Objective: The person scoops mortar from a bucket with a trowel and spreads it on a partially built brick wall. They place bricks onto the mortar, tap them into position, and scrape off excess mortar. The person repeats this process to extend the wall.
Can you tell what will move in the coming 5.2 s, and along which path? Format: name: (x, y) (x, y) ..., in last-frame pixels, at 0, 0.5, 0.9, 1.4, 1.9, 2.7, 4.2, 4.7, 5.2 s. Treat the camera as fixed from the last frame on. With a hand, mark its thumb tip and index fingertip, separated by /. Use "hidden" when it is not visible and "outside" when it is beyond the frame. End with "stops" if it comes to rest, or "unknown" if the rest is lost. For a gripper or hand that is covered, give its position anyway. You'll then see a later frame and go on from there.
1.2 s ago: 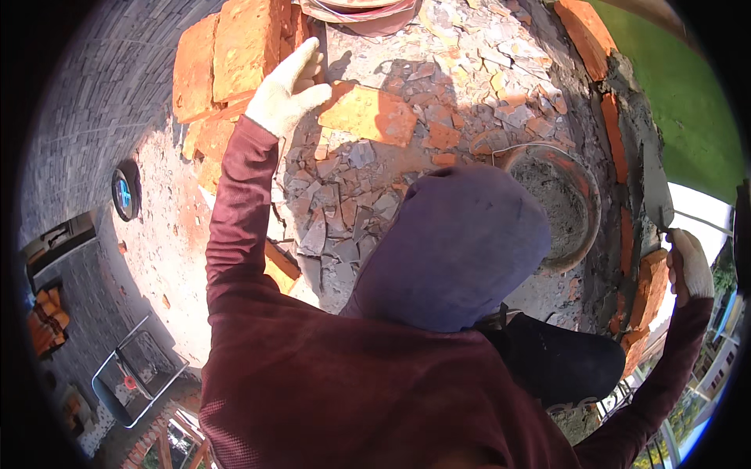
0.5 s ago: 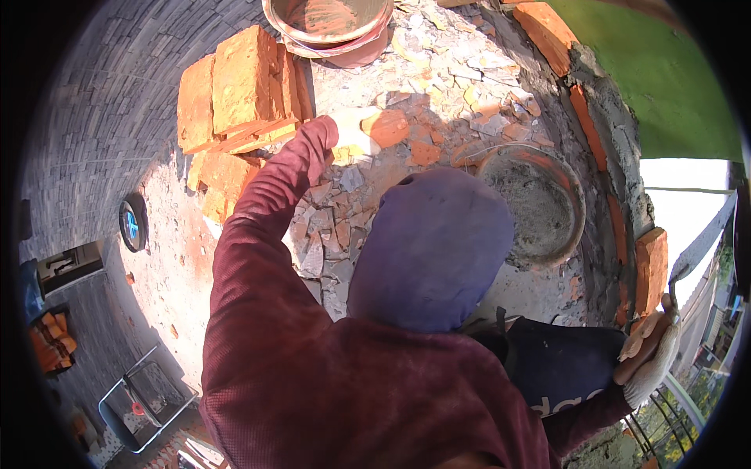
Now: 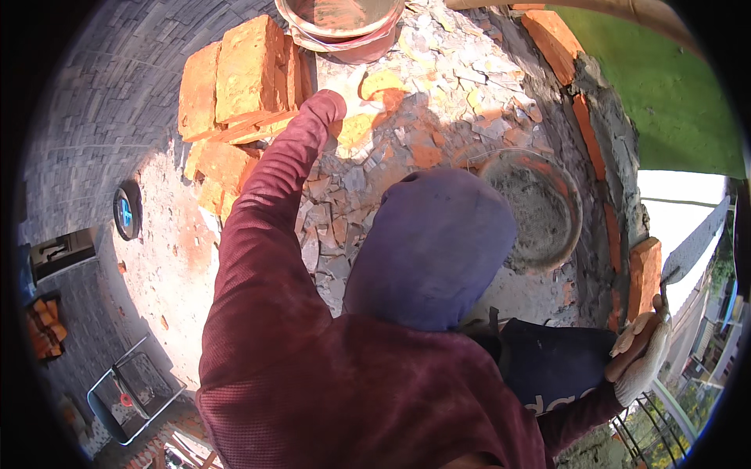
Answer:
steel trowel with wooden handle: (671, 274) (674, 274) (679, 293) (684, 302) (684, 315) (674, 327) (683, 216) (677, 216) (672, 213)
orange clay brick: (373, 103) (363, 105) (381, 127) (392, 114) (632, 164) (622, 186) (619, 156) stops
left hand: (376, 108)/(364, 69) (379, 131)/(354, 78) (358, 124)/(392, 109) (376, 114)/(405, 90) (622, 154)/(662, 157) (614, 181)/(638, 177) (607, 142)/(625, 141) stops
right hand: (664, 322)/(657, 297) (665, 324)/(655, 300) (668, 345)/(656, 312) (671, 343)/(666, 309) (674, 353)/(671, 317) (663, 369)/(657, 335) (660, 249)/(675, 235) (652, 250)/(667, 236) (661, 250)/(671, 238)

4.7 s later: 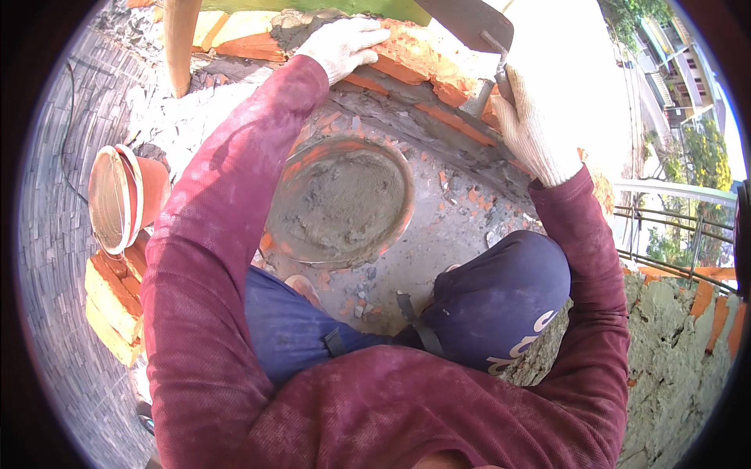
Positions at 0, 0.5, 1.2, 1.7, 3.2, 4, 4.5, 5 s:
steel trowel with wooden handle: (490, 35) (482, 39) (466, 28) (436, 18) (435, 130) (449, 134) (491, 156) (500, 171)
left hand: (369, 54)/(382, 31) (365, 56)/(373, 32) (370, 53)/(374, 33) (367, 49)/(373, 32) (358, 54)/(389, 44) (346, 53)/(382, 43) stops
right hand: (500, 96)/(501, 66) (508, 86)/(509, 62) (482, 81)/(485, 68) (452, 57)/(462, 42) (434, 171)/(442, 161) (447, 178)/(454, 171) (479, 205)/(490, 186) (495, 212)/(504, 197)

